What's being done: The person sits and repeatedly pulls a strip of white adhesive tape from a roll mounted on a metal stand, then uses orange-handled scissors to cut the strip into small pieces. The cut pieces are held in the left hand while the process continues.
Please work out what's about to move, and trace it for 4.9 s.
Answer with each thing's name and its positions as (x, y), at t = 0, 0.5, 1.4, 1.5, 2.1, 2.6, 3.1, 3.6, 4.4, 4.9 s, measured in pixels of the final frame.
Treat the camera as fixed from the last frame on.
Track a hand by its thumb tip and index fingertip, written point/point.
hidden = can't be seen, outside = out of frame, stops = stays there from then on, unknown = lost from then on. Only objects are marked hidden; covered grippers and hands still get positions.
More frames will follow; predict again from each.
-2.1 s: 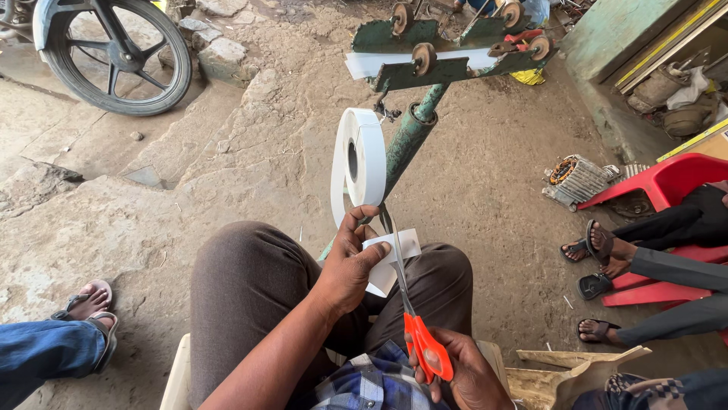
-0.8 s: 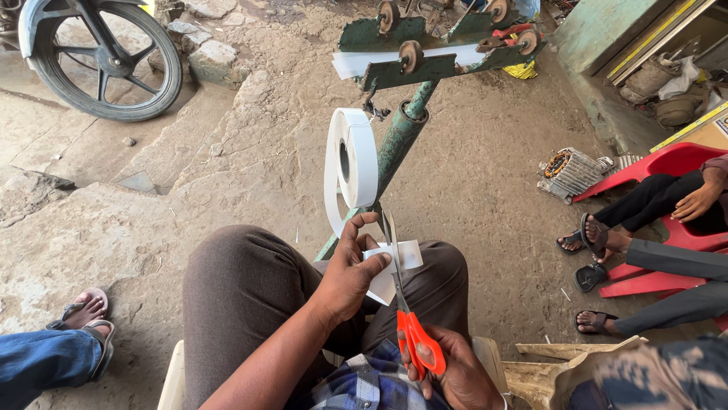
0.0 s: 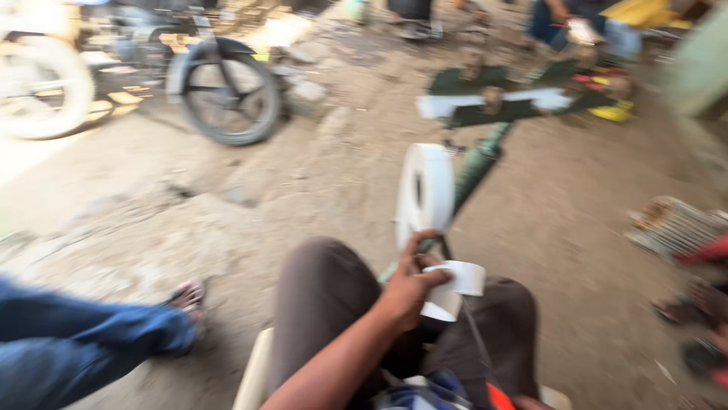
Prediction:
white tape strip: (453, 282) (457, 275) (436, 270) (426, 249) (426, 132) (409, 136) (392, 134) (363, 210) (457, 253) (455, 237)
white tape strip: hidden hidden (498, 195) (517, 149) (497, 77) (497, 98) hidden hidden hidden hidden
left hand: (449, 277)/(434, 233) (456, 260)/(448, 222) (443, 248)/(431, 200) (429, 220)/(419, 174) (430, 63)/(423, 50) (437, 83)/(423, 67) (408, 108)/(396, 90) (458, 211)/(465, 187) (464, 241)/(460, 243) (461, 233)/(470, 221)
right hand: (462, 355)/(450, 339) (458, 327)/(455, 301) (553, 153)/(561, 147) (602, 86)/(609, 78) (559, 89)/(559, 83) (566, 92)/(559, 85) (566, 106)/(568, 104) (496, 229)/(485, 198) (465, 270)/(457, 264) (459, 262)/(487, 242)

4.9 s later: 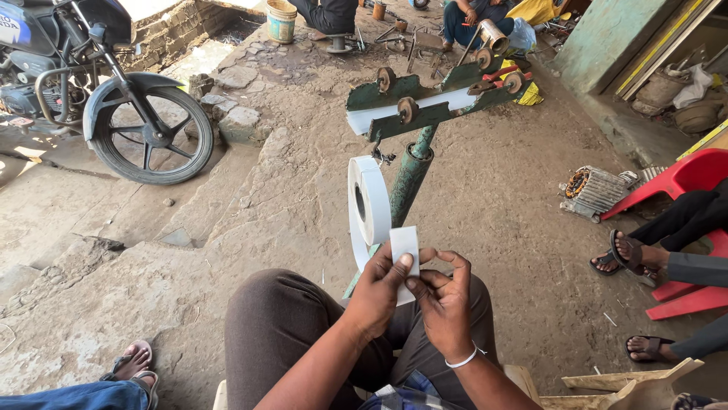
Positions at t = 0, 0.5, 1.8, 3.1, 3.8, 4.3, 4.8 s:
white tape strip: (404, 257) (401, 251) (377, 265) (276, 288) (277, 267) (277, 255) (280, 252)
left hand: (407, 254)/(414, 238) (407, 253)/(418, 253) (358, 231)/(367, 232) (214, 285)/(250, 272) (148, 245)/(154, 230) (160, 237)/(162, 222) (160, 236)/(160, 223)
right hand: (412, 281)/(435, 255) (418, 256)/(423, 232) (385, 287)/(382, 253) (346, 278)/(343, 273) (377, 278)/(373, 267) (382, 265)/(381, 258) (382, 259)/(382, 255)

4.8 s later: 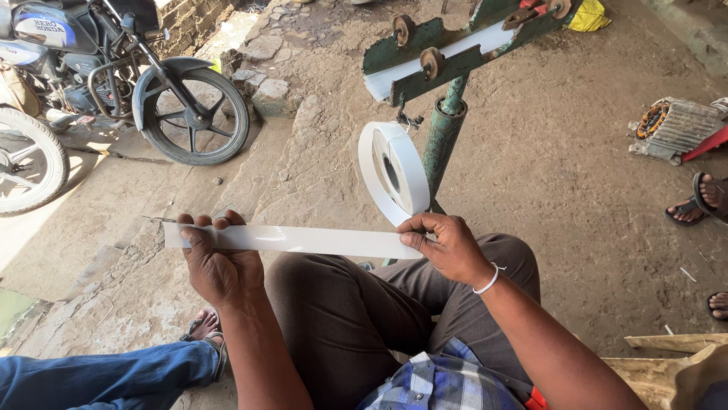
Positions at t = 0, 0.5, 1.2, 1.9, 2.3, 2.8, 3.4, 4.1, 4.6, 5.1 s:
orange-handled scissors: (536, 400) (536, 400) (536, 400) (535, 406) (528, 389) (449, 338) (448, 342) (427, 319) stops
white tape strip: (296, 239) (297, 239) (405, 252) (381, 247) (383, 249) (382, 254) (380, 253) (388, 266) stops
left hand: (182, 232)/(182, 220) (186, 232)/(187, 216) (410, 253)/(410, 233) (373, 246)/(362, 220) (373, 252)/(361, 227) (375, 251)/(363, 231) (374, 252)/(357, 230) (386, 260)/(370, 234) stops
right hand: (400, 240)/(400, 234) (403, 235)/(402, 232) (410, 243)/(410, 236) (549, 403)/(546, 389) (529, 395)/(532, 377) (485, 365)/(459, 364) (478, 368)/(457, 364) (447, 344)/(430, 339) stops

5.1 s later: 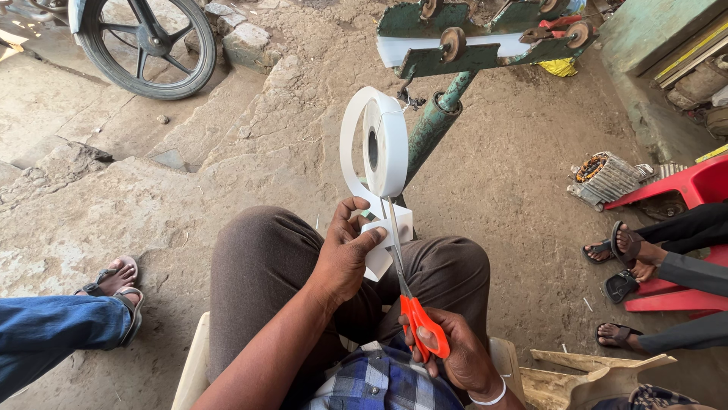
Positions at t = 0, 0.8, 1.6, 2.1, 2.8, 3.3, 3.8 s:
orange-handled scissors: (407, 297) (408, 297) (480, 378) stops
white tape strip: (382, 239) (385, 252) (403, 250) (378, 237) (343, 103) (375, 99) (294, 93)
white tape strip: hidden hidden hidden (445, 141) (472, 37) (478, 46) hidden
left hand: (384, 233)/(368, 203) (388, 242)/(376, 210) (407, 247)/(408, 239) (385, 201)/(384, 202) (419, 17)/(417, 20) (418, 34)/(421, 29) (426, 33)/(424, 27)
right hand: (421, 326)/(401, 320) (415, 324)/(402, 319) (470, 335)/(466, 308) (506, 100)/(514, 94) (526, 50)/(527, 48) (533, 36)/(519, 34) (389, 138)/(418, 121)

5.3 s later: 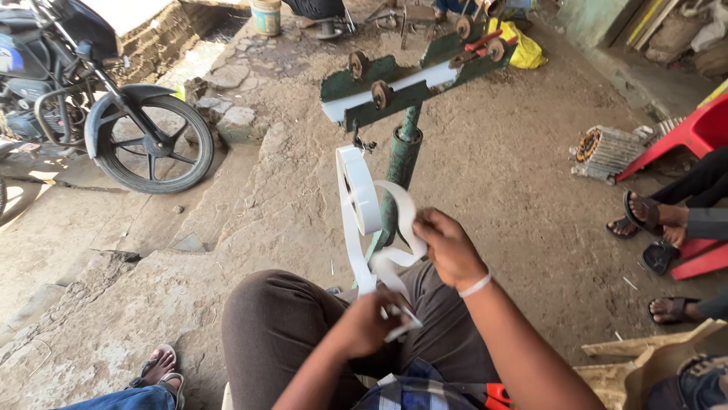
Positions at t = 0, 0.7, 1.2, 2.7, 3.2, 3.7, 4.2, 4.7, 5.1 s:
white tape strip: (398, 253) (366, 264) (369, 244) (357, 261) (306, 250) (298, 251) (372, 275) (399, 280) (383, 274)
left hand: (407, 322)/(408, 314) (358, 234)/(361, 231) (374, 250)/(368, 225) (352, 240)/(365, 237) (214, 221)/(220, 209) (195, 227)/(200, 213) (383, 280)/(373, 228) (401, 284)/(397, 256) (379, 278)/(370, 252)
right hand: (414, 224)/(408, 219) (386, 280)/(388, 275) (377, 278)/(392, 238) (371, 268)/(365, 237) (403, 278)/(394, 263) (405, 273)/(398, 263) (406, 274)/(406, 265) (415, 271)/(412, 256) outside/(504, 389)

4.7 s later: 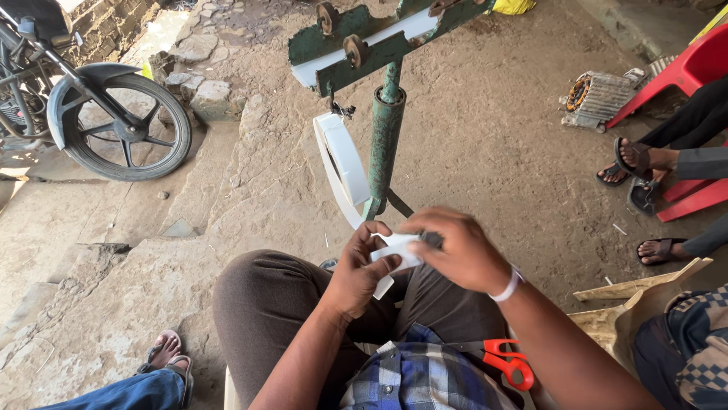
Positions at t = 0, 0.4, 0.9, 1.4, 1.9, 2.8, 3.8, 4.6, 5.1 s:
orange-handled scissors: (487, 351) (493, 350) (487, 342) (498, 341) (474, 343) (418, 315) (419, 311) (507, 365) (492, 377)
white tape strip: (394, 255) (377, 251) (373, 252) (369, 249) (371, 252) (379, 257) (385, 261) (392, 264) (417, 289)
left hand: (397, 259)/(390, 231) (373, 255)/(363, 229) (369, 256)/(358, 230) (365, 254)/(352, 227) (369, 258)/(355, 231) (379, 262)/(359, 231) (385, 268)/(367, 234) (396, 259)/(396, 245) (418, 279)/(416, 275)
right hand: (409, 245)/(406, 230) (519, 374)/(505, 352) (524, 370)/(508, 327) (513, 372)/(514, 337) (511, 362)/(486, 355) (445, 341)/(427, 334) (441, 339)/(425, 334) (532, 380)/(525, 367) (441, 284)/(437, 274)

